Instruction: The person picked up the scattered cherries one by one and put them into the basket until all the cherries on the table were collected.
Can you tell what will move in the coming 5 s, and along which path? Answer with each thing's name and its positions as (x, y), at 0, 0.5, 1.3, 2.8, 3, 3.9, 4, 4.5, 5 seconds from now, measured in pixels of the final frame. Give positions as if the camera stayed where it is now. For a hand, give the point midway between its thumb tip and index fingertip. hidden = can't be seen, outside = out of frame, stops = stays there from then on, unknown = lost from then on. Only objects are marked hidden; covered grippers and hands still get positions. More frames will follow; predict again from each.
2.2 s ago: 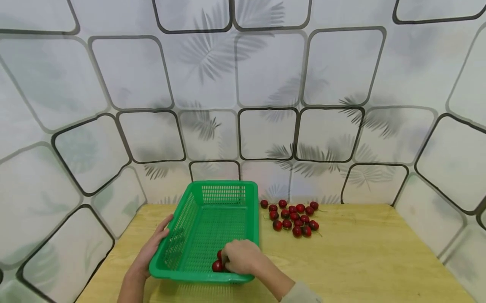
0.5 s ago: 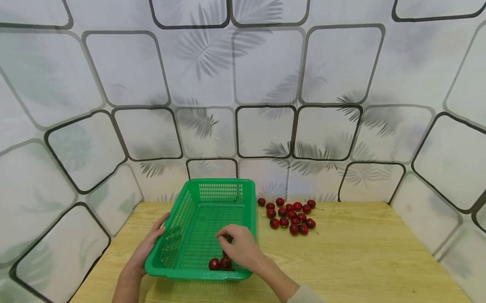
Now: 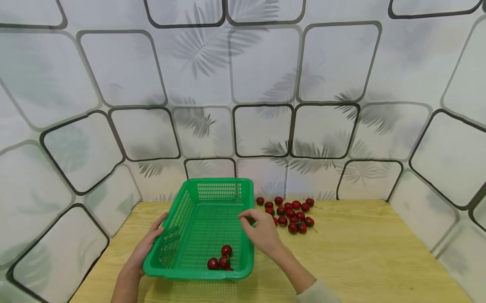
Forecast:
red cherry: (302, 227) (302, 227) (302, 227) (303, 223) (300, 219) (268, 213) (260, 215) (232, 225) (208, 234)
right hand: (239, 219) (280, 216) (318, 235) (317, 232) (314, 229) (283, 221) (275, 222) (249, 229) (226, 236)

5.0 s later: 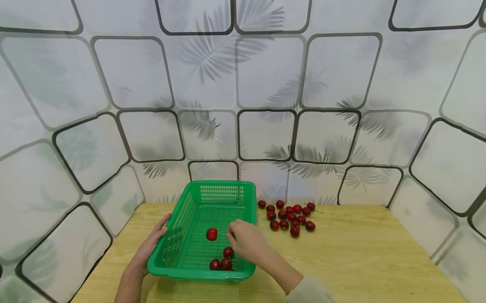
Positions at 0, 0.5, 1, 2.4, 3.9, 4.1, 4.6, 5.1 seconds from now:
red cherry: (212, 234) (209, 242) (214, 254) (218, 256) stops
right hand: (229, 236) (227, 241) (231, 251) (233, 256) (232, 255) (232, 255) (229, 253) (223, 247)

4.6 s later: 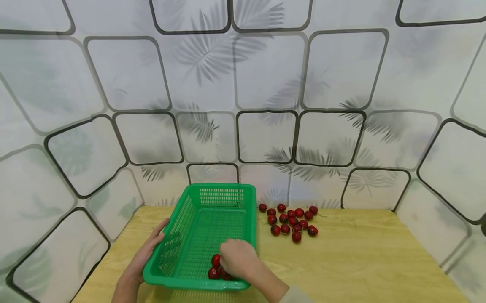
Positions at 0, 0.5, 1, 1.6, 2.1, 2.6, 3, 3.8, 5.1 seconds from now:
red cherry: (276, 230) (276, 230) (276, 230) (276, 230) (276, 230) (276, 230) (276, 230) (276, 228) (219, 236)
right hand: (227, 260) (222, 254) (236, 221) (300, 220) (299, 231) (289, 238) (287, 238) (285, 229) (226, 234)

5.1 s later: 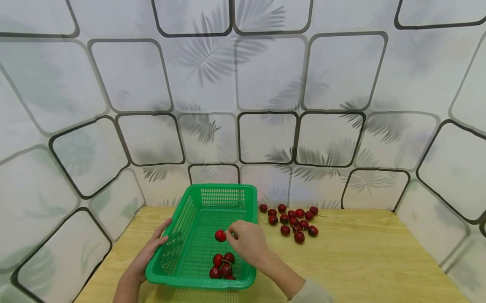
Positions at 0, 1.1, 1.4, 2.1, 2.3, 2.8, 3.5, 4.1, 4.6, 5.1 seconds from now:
red cherry: (220, 236) (213, 261) (214, 268) stops
right hand: (228, 233) (222, 257) (224, 261) (223, 264) (222, 263) (216, 257) (214, 237) (235, 225) (255, 218) (267, 216)

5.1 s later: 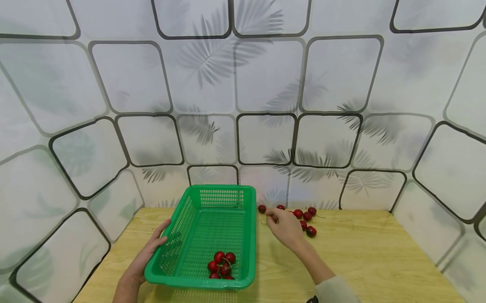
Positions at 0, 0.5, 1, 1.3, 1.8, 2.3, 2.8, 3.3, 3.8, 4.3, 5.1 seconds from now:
red cherry: (298, 238) (298, 238) (298, 238) (298, 238) (298, 238) (298, 238) (297, 240) (297, 237) (295, 229) (278, 218) (230, 236)
right hand: (266, 216) (281, 215) (304, 217) (311, 221) (300, 230) (293, 229) (294, 229) (297, 226) (295, 217) (278, 209) (237, 232)

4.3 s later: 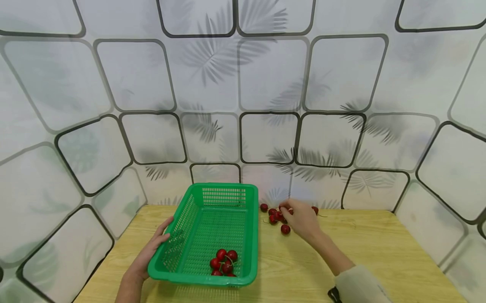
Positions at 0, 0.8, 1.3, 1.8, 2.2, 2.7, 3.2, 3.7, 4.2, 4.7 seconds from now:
red cherry: (281, 216) (233, 234) (227, 241) (222, 248) stops
right hand: (280, 208) (239, 230) (226, 252) (235, 255) (236, 257) (235, 258) (235, 256) (236, 255) (233, 252) (230, 245)

